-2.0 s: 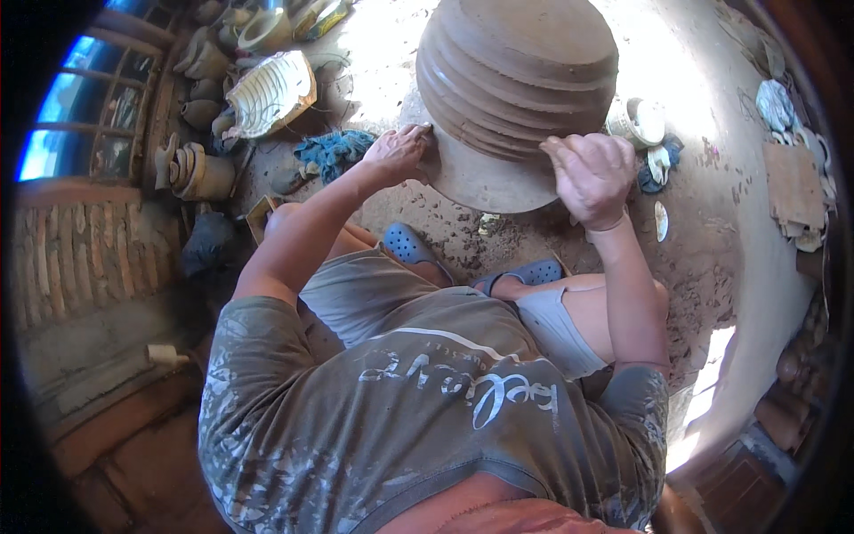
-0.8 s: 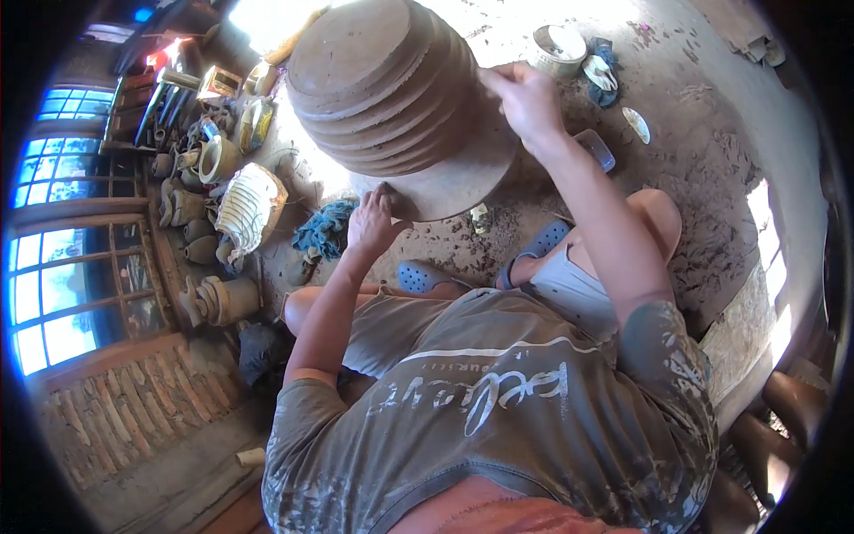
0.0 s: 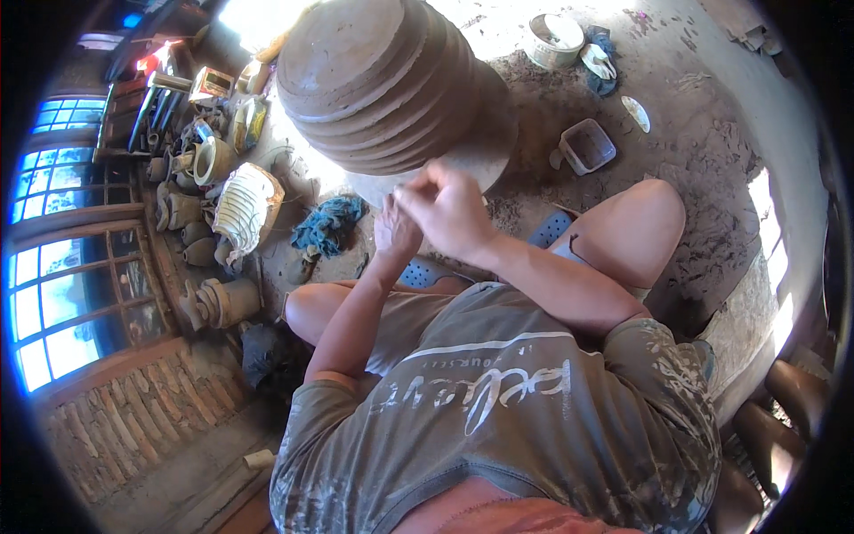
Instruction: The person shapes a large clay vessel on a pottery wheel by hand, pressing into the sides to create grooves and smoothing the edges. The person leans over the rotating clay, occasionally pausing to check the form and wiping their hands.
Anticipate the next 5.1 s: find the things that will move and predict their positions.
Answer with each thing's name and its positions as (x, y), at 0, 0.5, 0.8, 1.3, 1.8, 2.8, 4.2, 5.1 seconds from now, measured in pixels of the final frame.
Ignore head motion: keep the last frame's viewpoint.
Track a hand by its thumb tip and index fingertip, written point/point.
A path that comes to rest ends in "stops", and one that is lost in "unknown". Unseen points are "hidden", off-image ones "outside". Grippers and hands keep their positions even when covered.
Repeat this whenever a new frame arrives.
large ribbed clay vessel: (376, 85) (378, 82) (378, 82) (378, 82) (393, 86) (394, 90) (388, 75) (398, 65)
round pottery wheel: (454, 155) (441, 168) (441, 168) (441, 168) (444, 171) (443, 175) (431, 173) (417, 171)
small flat clay scraper: hidden (450, 221) (460, 219) (461, 203) (462, 128) (489, 72) (463, 210) (400, 146)
left hand: (433, 215)/(417, 202) (446, 218)/(456, 236) (455, 210)/(464, 222) (454, 197)/(457, 218) (446, 214)/(416, 200) (416, 216)/(383, 195) (453, 209)/(465, 219) (444, 204)/(430, 194)
right hand: (403, 192)/(415, 191) (455, 238)/(452, 224) (461, 230)/(461, 221) (478, 205)/(475, 195) (466, 137)/(466, 127) (485, 79)/(494, 86) (462, 221)/(460, 213) (408, 148)/(400, 146)

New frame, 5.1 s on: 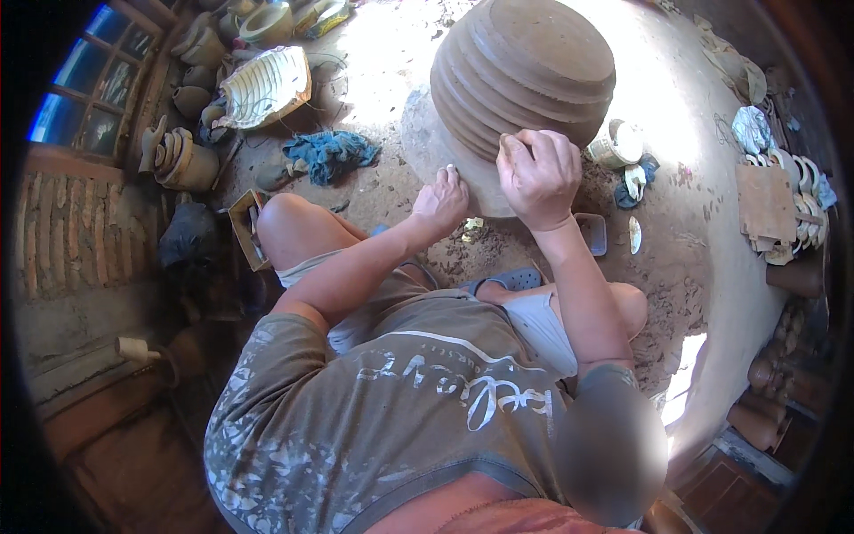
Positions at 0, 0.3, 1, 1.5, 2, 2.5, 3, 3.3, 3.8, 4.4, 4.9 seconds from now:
large ribbed clay vessel: (522, 77) (524, 81) (513, 85) (510, 83) (501, 84) (499, 84) (502, 76) (514, 75) (514, 75) (512, 84) (518, 83)
round pottery wheel: (460, 163) (465, 168) (475, 179) (482, 179) (477, 181) (474, 180) (469, 170) (494, 175) (494, 175) (481, 177) (473, 173)
small flat clay scraper: (504, 140) (502, 138) (553, 151) hidden hidden hidden (508, 179) (476, 206) (490, 221) (544, 167) (521, 140)
left hand: (459, 205)/(452, 188) (449, 197)/(450, 183) (413, 180)/(408, 154) (449, 221)/(441, 201) (441, 205)/(424, 178) (466, 217)/(447, 196) (456, 194)/(432, 185) (475, 196)/(476, 215) (490, 219)/(485, 227) (464, 195)/(450, 186) (464, 211)/(451, 187)
right hand: (507, 146)/(507, 141) (505, 144)/(507, 141) (559, 158)/(563, 154) (592, 132)/(587, 135) (580, 137)/(582, 147) (563, 142)/(561, 155) (503, 190)/(510, 177) (477, 224)/(479, 212) (492, 234)/(492, 226) (539, 177)/(548, 166) (522, 157)/(521, 147)

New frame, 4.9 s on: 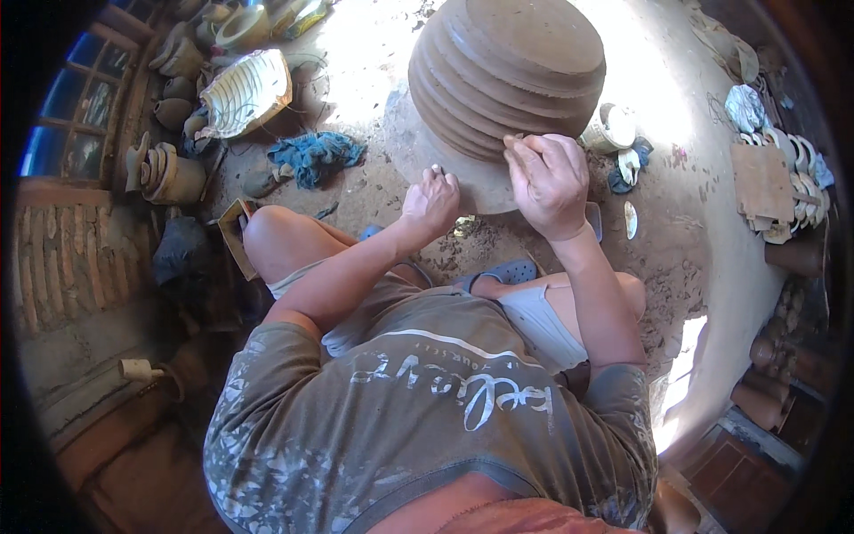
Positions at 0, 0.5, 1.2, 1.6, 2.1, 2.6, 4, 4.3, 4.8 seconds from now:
small flat clay scraper: (511, 139) (511, 142) (508, 201) (505, 226) (493, 234) (500, 151) (541, 155) hidden hidden
left hand: (457, 207)/(442, 184) (445, 204)/(437, 180) (446, 198)/(433, 177) (499, 223)/(495, 231) (492, 238)/(485, 246) (483, 208)/(463, 181) (394, 169)/(413, 137) (420, 198)/(425, 157) (423, 199)/(429, 154)
right hand: (512, 155)/(511, 146) (512, 154)/(515, 148) (535, 220)/(542, 217) (507, 240)/(513, 222) (490, 243)/(492, 231) (505, 159)/(505, 151) (549, 164)/(550, 155) (579, 149)/(577, 146) (585, 123)/(586, 130)

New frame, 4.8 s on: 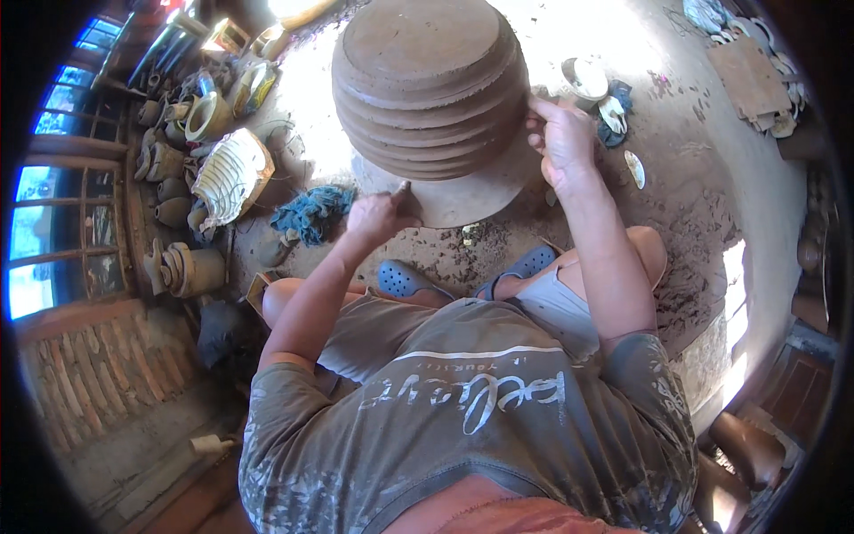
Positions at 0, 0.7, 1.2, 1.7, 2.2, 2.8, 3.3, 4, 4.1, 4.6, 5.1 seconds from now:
large ribbed clay vessel: (431, 85) (412, 79) (397, 69) (429, 80) (450, 80) (446, 76) (444, 73) (432, 83) stops
round pottery wheel: (454, 191) (457, 179) (437, 180) (431, 186) (435, 186) (449, 184) (440, 180) (446, 187) stops
small flat clay scraper: hidden hidden hidden hidden hidden hidden hidden (470, 235) (473, 236) (482, 235) (475, 175)
left hand: (415, 226)/(406, 181) (429, 226)/(420, 195) (413, 230)/(391, 186) (404, 225)/(374, 170) (423, 225)/(383, 174) (441, 226)/(390, 180) (487, 241)/(460, 197) (469, 246)/(473, 249) (473, 244)/(472, 257) (477, 226)/(479, 247) (462, 226)/(435, 195)
right hand: (528, 95)/(533, 102) (438, 224)/(443, 218) (492, 209)/(492, 207) (475, 166)/(480, 161) (440, 152)/(457, 162) (515, 141)/(525, 134) (462, 169)/(478, 125) (471, 256)/(471, 244) (473, 253)/(475, 240) (491, 245)/(491, 237) (480, 184)/(480, 178)

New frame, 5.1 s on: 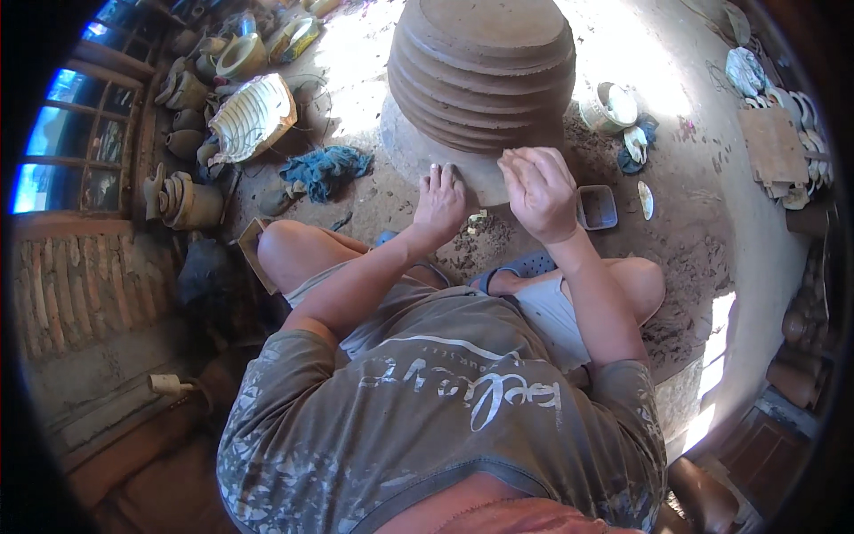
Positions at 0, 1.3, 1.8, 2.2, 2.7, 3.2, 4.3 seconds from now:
large ribbed clay vessel: (482, 69) (473, 74) (463, 69) (461, 67) (466, 62) (462, 69) (456, 74)
round pottery wheel: (467, 168) (469, 171) (470, 172) (485, 160) (472, 169) (463, 171) (451, 173)
small flat clay scraper: (506, 155) (574, 129) hidden hidden hidden hidden hidden
left hand: (472, 211)/(453, 175) (430, 205)/(411, 166) (429, 206)/(414, 177) (447, 211)/(429, 188) (449, 206)/(431, 192) (453, 205)/(424, 178) (437, 212)/(410, 177)
right hand: (509, 165)/(511, 158) (574, 135)/(577, 130) (558, 112)/(556, 120) (466, 163)/(467, 168) (545, 149)/(543, 147) (527, 139)/(537, 134) (512, 155)/(543, 116)

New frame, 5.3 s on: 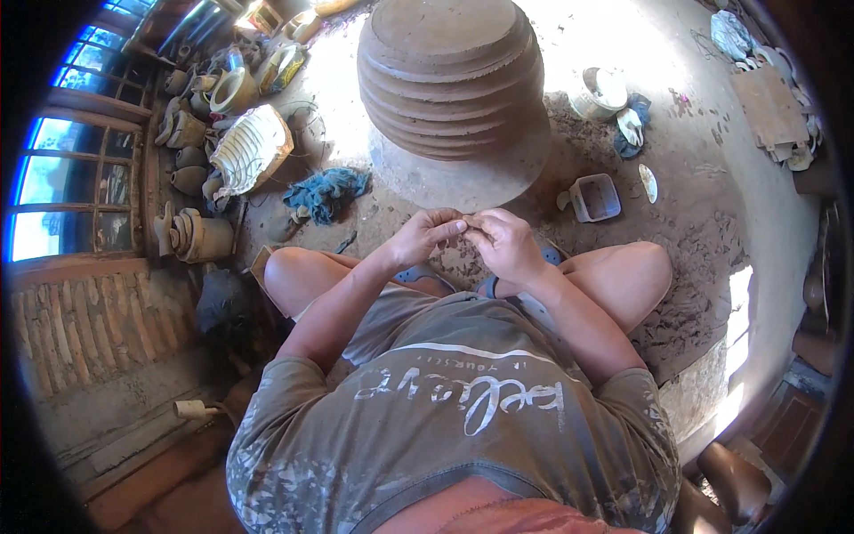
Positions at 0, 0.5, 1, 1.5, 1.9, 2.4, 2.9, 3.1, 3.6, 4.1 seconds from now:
round pottery wheel: (460, 175) (455, 175) (451, 176) (457, 178) (463, 177) (464, 173) (481, 162) (481, 170) stops
small flat clay scraper: (467, 222) (477, 163) (459, 149) (486, 145) (551, 117) hidden hidden hidden (487, 221) (488, 219)
left hand: (463, 219)/(470, 230) (474, 216)/(449, 192) (448, 218)/(428, 181) (400, 203)/(394, 165) (408, 208)/(395, 170) (472, 222)/(460, 201) (485, 218)/(484, 202) (484, 208)/(484, 204) (483, 210)/(489, 240) (484, 220)/(487, 230)
right hand: (470, 233)/(469, 225) (481, 170)/(481, 162) (464, 153)/(465, 152) (493, 151)/(494, 146) (551, 120)/(551, 119) (534, 111)/(535, 121) (443, 188)/(451, 188) (493, 200)/(499, 189) (485, 238)/(491, 233) (493, 228)/(494, 221)

